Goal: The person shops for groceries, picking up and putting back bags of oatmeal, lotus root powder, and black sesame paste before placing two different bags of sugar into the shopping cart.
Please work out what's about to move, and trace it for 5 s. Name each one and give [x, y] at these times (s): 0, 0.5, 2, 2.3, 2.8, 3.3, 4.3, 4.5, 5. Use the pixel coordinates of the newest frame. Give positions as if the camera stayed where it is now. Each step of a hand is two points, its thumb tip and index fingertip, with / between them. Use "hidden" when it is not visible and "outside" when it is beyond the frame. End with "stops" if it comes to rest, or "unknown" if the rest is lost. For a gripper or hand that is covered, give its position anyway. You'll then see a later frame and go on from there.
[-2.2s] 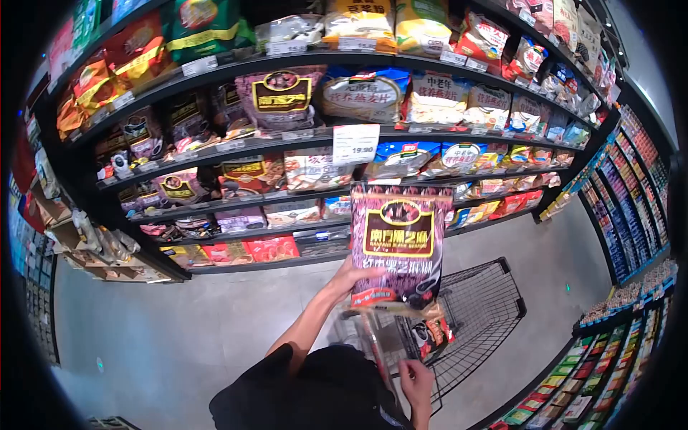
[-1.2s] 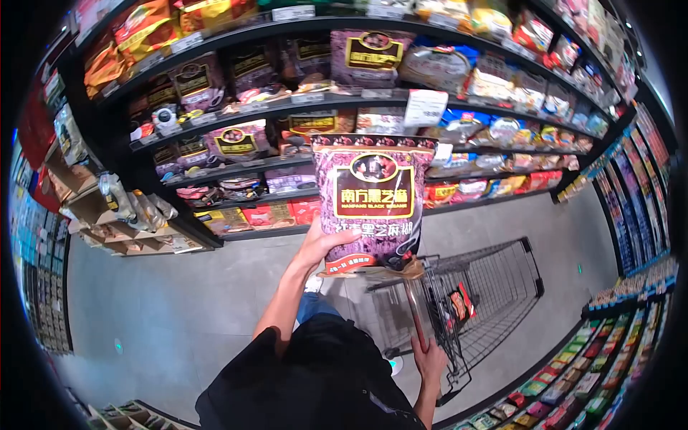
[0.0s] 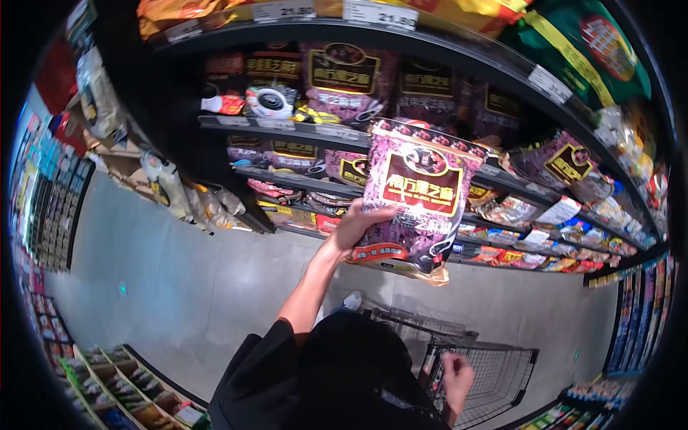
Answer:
purple black sesame paste bag: [417, 200] [416, 211] [437, 105] [441, 105] [438, 106] [434, 105] stops
wire shopping cart: [473, 382] [473, 382] [473, 382] [473, 382] [473, 382] [473, 382] [473, 382] [473, 382] [510, 381]
left hand: [392, 211]/[397, 202] [396, 227]/[396, 217] [420, 128]/[401, 110] [419, 132]/[409, 110] [417, 134]/[402, 111] [408, 140]/[393, 114] [328, 291]/[331, 289] [312, 300]/[312, 300] [333, 301]/[335, 300]
right hand: [447, 357]/[450, 359] [426, 261]/[430, 244] [452, 129]/[459, 132] [454, 132]/[462, 133] [453, 134]/[461, 133] [452, 137]/[465, 137] [433, 320]/[447, 311] [423, 324]/[437, 315] [430, 330]/[440, 323]

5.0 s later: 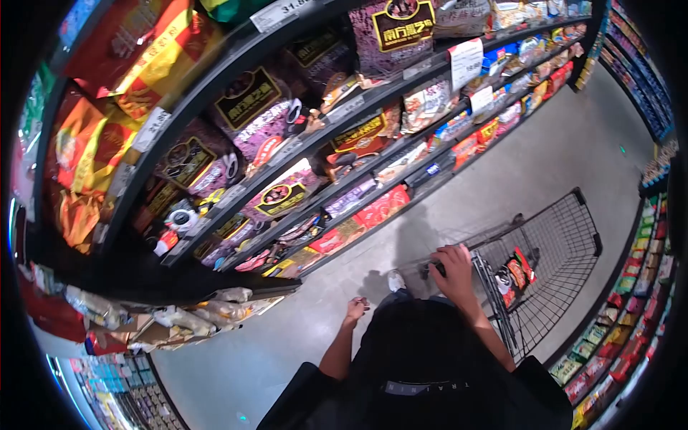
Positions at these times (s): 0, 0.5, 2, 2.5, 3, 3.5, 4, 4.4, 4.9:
red and black sesame paste bag: [514, 275] [514, 275] [519, 269] [550, 247] [518, 248] [290, 300] [259, 306] [250, 306] [185, 280]
wire shopping cart: [529, 269] [552, 267] [546, 247] [541, 261] [518, 285] stops
left hand: [364, 301]/[366, 298] [366, 328]/[368, 326] [504, 289]/[508, 277] [492, 302]/[489, 296] [447, 317]/[451, 313] [295, 335]/[282, 303] [261, 339]/[250, 314] [252, 336]/[245, 316] [189, 307]/[172, 298]
right hand: [433, 268]/[436, 256] [453, 271]/[456, 260] [521, 276]/[509, 278] [549, 256]/[554, 259] [526, 277]/[535, 266] [307, 327]/[315, 306] [288, 321]/[290, 306] [280, 324]/[281, 301] [198, 281]/[198, 263]

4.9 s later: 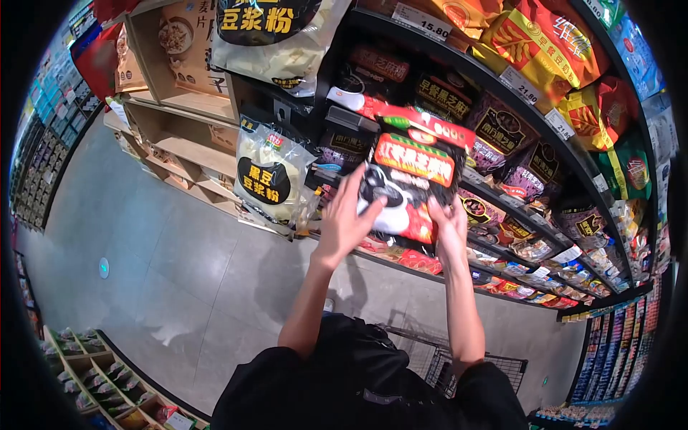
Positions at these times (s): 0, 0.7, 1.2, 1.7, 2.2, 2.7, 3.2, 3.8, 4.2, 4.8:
red and black sesame paste bag: [406, 177] [370, 74] [376, 81] stops
wire shopping cart: [473, 376] [473, 376] [473, 376] [473, 376] [473, 376] [473, 376] [471, 391] [462, 405] [461, 426] outside
left hand: [379, 201]/[361, 165] [369, 98]/[351, 74] [369, 103]/[350, 79] [372, 110]/[351, 84] [384, 109]/[364, 82] [427, 318]/[437, 312] [448, 392]/[466, 393] [426, 413]/[446, 408] outside outside
right hand: [430, 200]/[438, 187] [392, 88]/[397, 100] [400, 137]/[398, 122] [388, 130]/[396, 125] [387, 154]/[390, 139] [473, 369]/[480, 364] [441, 424]/[440, 429] outside outside outside

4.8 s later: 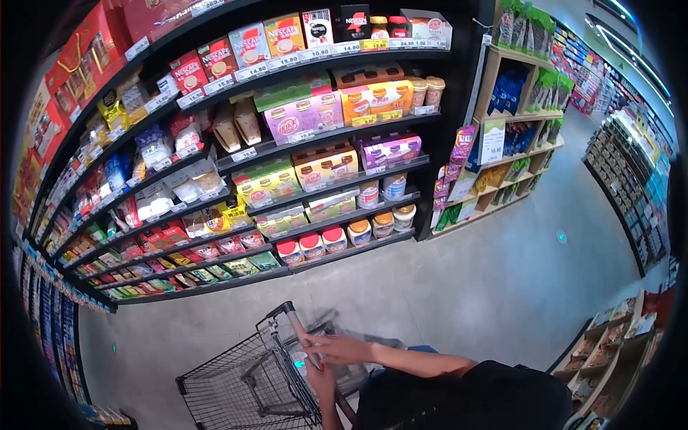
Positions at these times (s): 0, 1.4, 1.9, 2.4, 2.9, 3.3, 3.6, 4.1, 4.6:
wire shopping cart: [249, 382] [262, 376] [266, 372] [270, 363] [273, 358] [272, 358] [266, 360] [264, 359] [267, 341]
left hand: [324, 362]/[313, 357] [307, 308]/[298, 311] [315, 301]/[302, 306] [327, 292]/[315, 294] [326, 285]/[318, 291] [324, 283]/[310, 288] [326, 284]/[321, 288] [330, 278]/[325, 280] [326, 283]/[310, 283]
right hand: [325, 366]/[306, 351] [310, 296]/[289, 300] [327, 289]/[297, 291] [333, 285]/[307, 279] [332, 281]/[307, 276] [334, 278]/[306, 275] [334, 282]/[306, 277] [333, 279]/[305, 275] [331, 267]/[313, 264]

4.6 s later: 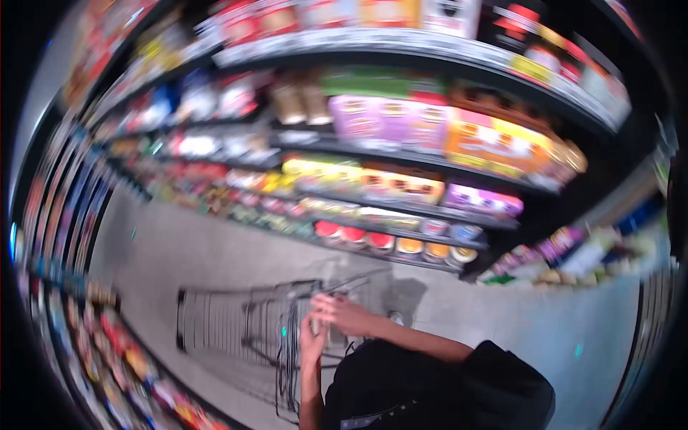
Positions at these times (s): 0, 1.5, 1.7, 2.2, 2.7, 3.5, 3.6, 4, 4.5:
wire shopping cart: [253, 328] [221, 329] [202, 327] [243, 303] [231, 288] [270, 302] [232, 309] [260, 323] [316, 308]
left hand: [326, 324]/[313, 312] [319, 300]/[324, 281] [308, 298]/[309, 276] [279, 307]/[258, 280] [252, 300]/[233, 273] [282, 304]/[267, 278] [289, 307]/[275, 277] [329, 299]/[317, 267] [368, 291]/[358, 260]
right hand: [337, 319]/[319, 308] [460, 113]/[456, 94] [421, 172]/[419, 168] [430, 334]/[428, 336] [398, 279]/[400, 278] [547, 96]/[543, 84] [510, 135]/[504, 124] [520, 182]/[520, 169] [538, 193]/[545, 168]

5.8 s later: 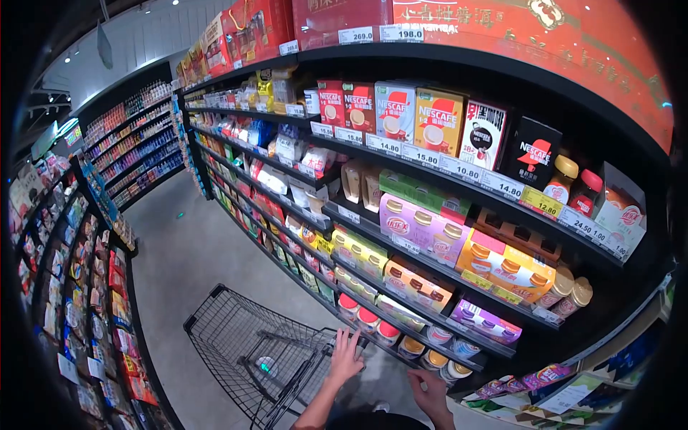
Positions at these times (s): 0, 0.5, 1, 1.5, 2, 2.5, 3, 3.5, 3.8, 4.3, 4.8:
left hand: [362, 359]/[358, 331] [354, 358]/[360, 329] [352, 358]/[359, 331] [351, 357]/[354, 329] [396, 320]/[395, 294] [459, 278]/[457, 251] [470, 266]/[464, 244] stops
right hand: [411, 378]/[411, 373] [412, 377]/[410, 371] [430, 372]/[429, 363] [536, 302]/[545, 285] [537, 291]/[544, 268] [538, 293]/[543, 264] [531, 288]/[543, 263] [531, 288]/[544, 257] [530, 290]/[543, 258] [540, 264]/[549, 248] [545, 249]/[552, 231]

